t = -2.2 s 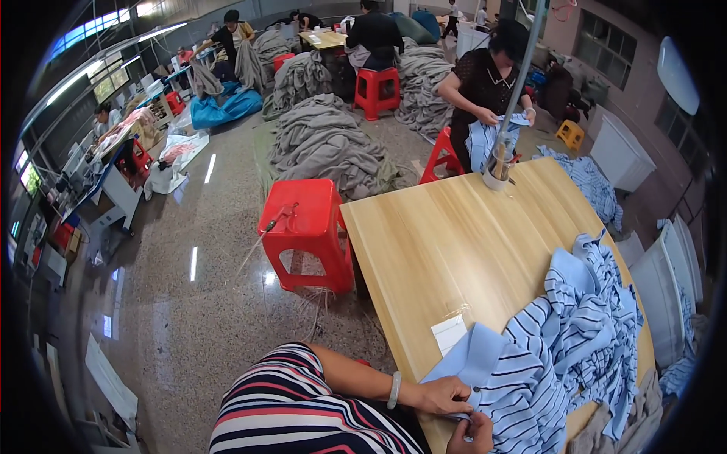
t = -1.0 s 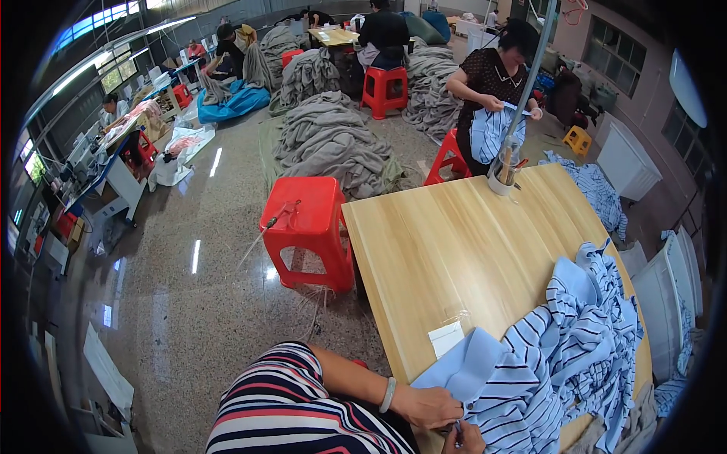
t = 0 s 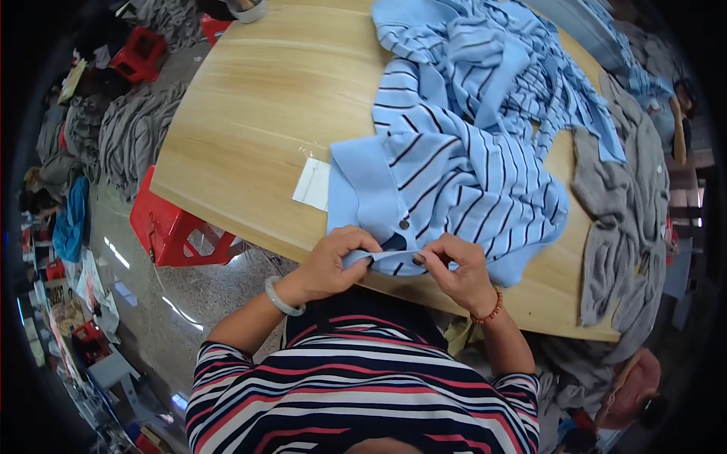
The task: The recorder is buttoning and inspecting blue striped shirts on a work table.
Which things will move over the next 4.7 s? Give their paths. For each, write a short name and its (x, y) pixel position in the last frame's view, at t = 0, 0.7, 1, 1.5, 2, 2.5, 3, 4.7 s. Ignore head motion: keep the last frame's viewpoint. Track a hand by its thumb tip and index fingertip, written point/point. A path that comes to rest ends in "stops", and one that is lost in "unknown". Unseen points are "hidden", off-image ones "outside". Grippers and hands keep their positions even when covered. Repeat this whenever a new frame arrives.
light blue striped collared shirt: (449, 199) (453, 207) (456, 209) (465, 197) (471, 197) (472, 195) (470, 193) (467, 200)
left hand: (369, 265)/(376, 254) (376, 281)/(385, 268) (371, 277)/(386, 260) (379, 236)/(383, 224) (379, 248)/(380, 242) (383, 247)/(388, 238) (385, 244)/(389, 240) (403, 243)/(402, 239)
right hand: (425, 255)/(427, 254) (399, 281)/(394, 272) (394, 285)/(392, 278) (381, 287)/(383, 279) (386, 273)/(390, 264) (395, 262)/(400, 247) (400, 258)/(401, 245) (420, 246)/(411, 245)

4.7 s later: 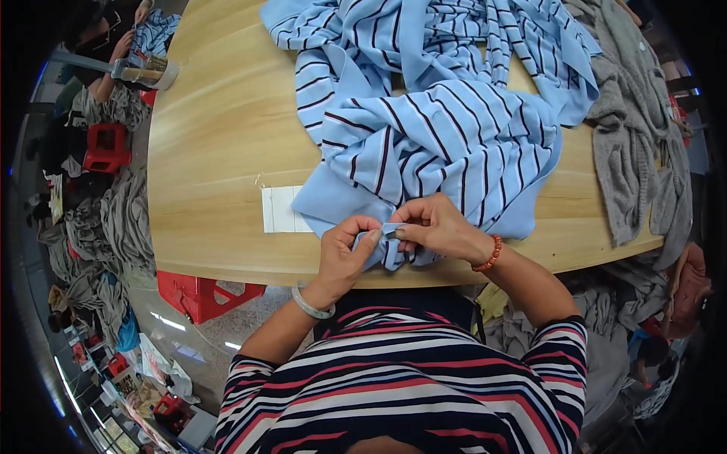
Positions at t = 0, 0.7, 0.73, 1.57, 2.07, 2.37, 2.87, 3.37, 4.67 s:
light blue striped collared shirt: (432, 161) (434, 168) (436, 168) (412, 295) (396, 237) (361, 257) (326, 176) hidden hidden
light blue striped collared shirt: (545, 48) (545, 48) (545, 48) (545, 48) (545, 48) (545, 48) (545, 48) (544, 37) (480, 53)
left hand: (379, 234)/(379, 229) (381, 253)/(381, 246) (374, 261)/(376, 255) (387, 309)/(387, 258) (348, 224)/(327, 175) (363, 260)/(363, 208) (281, 140)/(302, 120) (428, 46)/(432, 39) (274, 183)/(269, 145)
right hand: (398, 231)/(389, 232) (393, 255)/(392, 255) (397, 259)/(395, 248) (391, 320)/(361, 257) (439, 222)/(439, 175) (388, 217)/(369, 178) (472, 191)/(470, 171) (565, 72)/(577, 63) (645, 94)/(629, 79)

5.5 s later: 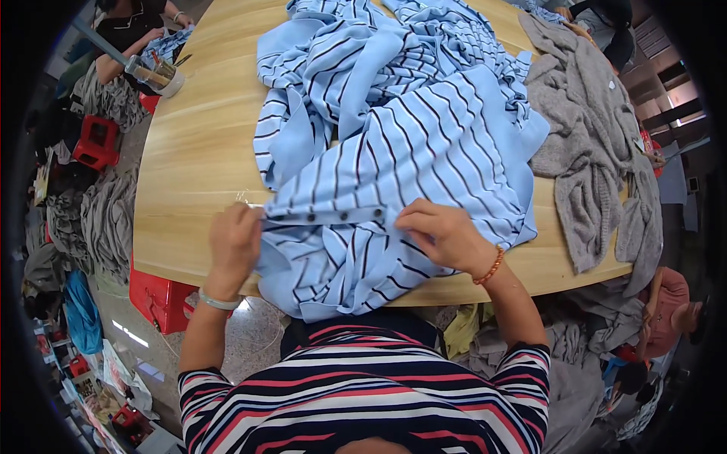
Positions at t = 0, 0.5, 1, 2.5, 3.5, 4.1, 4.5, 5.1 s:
light blue striped collared shirt: (403, 199) (367, 197) (355, 215) (299, 224) (308, 221) (311, 220) (311, 225) (318, 225)
left hand: (264, 225)/(267, 214) (237, 149)/(241, 141) (352, 250)/(341, 220) (369, 240)/(363, 221) (377, 222)/(374, 225) (379, 227)/(366, 240) (380, 241)/(370, 242) (378, 246)/(370, 239)
right hand: (418, 228)/(404, 221) (394, 240)/(383, 219) (383, 266)/(372, 248) (365, 239)/(364, 232) (383, 250)/(371, 245) (381, 244)/(369, 233) (382, 245)/(371, 233) (378, 249)/(377, 243)

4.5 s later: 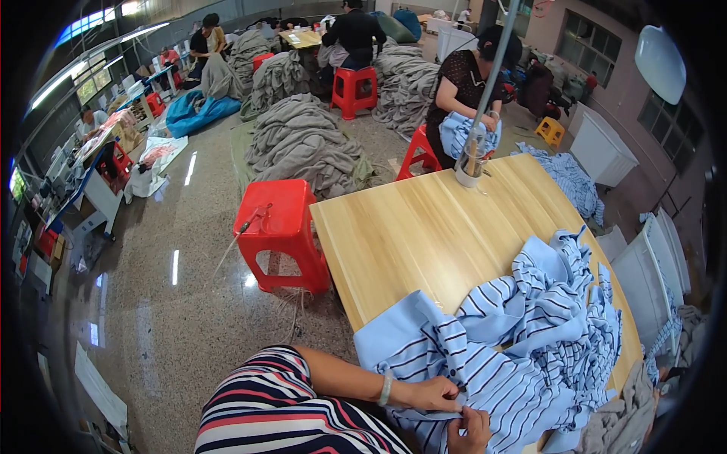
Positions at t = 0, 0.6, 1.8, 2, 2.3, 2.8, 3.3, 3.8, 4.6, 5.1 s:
light blue striped collared shirt: (477, 380) (472, 383) (467, 390) (462, 392) (472, 400) (466, 402) (468, 401) (468, 398) (474, 401) (474, 398)
left hand: (457, 415)/(446, 409) (445, 414)/(445, 406) (435, 410)/(438, 404) (432, 410)/(435, 405) (430, 400)/(427, 398) (421, 399)/(416, 398) (418, 412)/(420, 409) (431, 403)/(439, 405) (423, 400)/(428, 399) (422, 405)/(414, 396)
right hand: (457, 419)/(464, 408) (453, 418)/(455, 415) (445, 423)/(447, 415) (445, 421)/(445, 414) (442, 409)/(441, 408) (460, 415)/(458, 414) (430, 419)/(435, 411) (426, 434)/(431, 428) (427, 415)/(439, 404) (431, 416)/(437, 406)

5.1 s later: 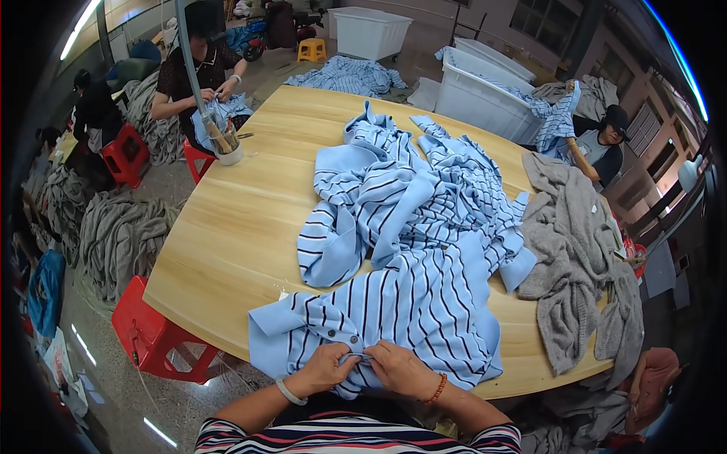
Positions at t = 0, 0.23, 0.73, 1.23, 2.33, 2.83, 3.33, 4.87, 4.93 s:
light blue striped collared shirt: (392, 318) (392, 317) (392, 316) (392, 323) (386, 325) (415, 317) stops
left hand: (359, 361)/(347, 360) (358, 357)/(344, 361) (357, 353)/(344, 354) (357, 358)/(348, 357) (351, 375)/(352, 368) (336, 368)/(337, 362) (317, 326)/(324, 328) (328, 331)/(320, 332) (327, 333)/(317, 333)
right hand: (374, 363)/(369, 353) (377, 360)/(369, 352) (377, 358)/(369, 352) (374, 362)/(370, 356) (369, 371)/(363, 364) (347, 387)/(348, 365) (348, 371)/(345, 367) (345, 347)/(347, 345) (346, 347)/(348, 347)

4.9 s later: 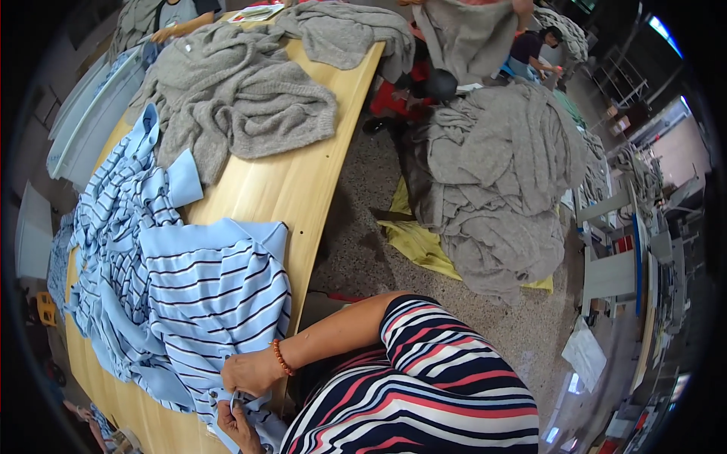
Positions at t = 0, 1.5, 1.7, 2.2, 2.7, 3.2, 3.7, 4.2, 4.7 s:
light blue striped collared shirt: (218, 309) (215, 358) (212, 355) (225, 314) (222, 309) stops
left hand: (234, 403)/(239, 408) (271, 410)/(274, 411) (275, 410)/(275, 411) (270, 418)/(267, 408) (228, 416)/(231, 410) (236, 412)/(245, 413) (243, 409)/(250, 409) (243, 405)/(251, 408) (244, 400)/(249, 405)
right hand: (245, 390)/(245, 388) (254, 396)/(260, 397) (261, 406)/(261, 403) (261, 412)/(260, 407) (260, 414)/(259, 416) (250, 415)/(247, 410) (251, 403)/(246, 397) (256, 395)/(254, 390) (260, 392)/(255, 385)

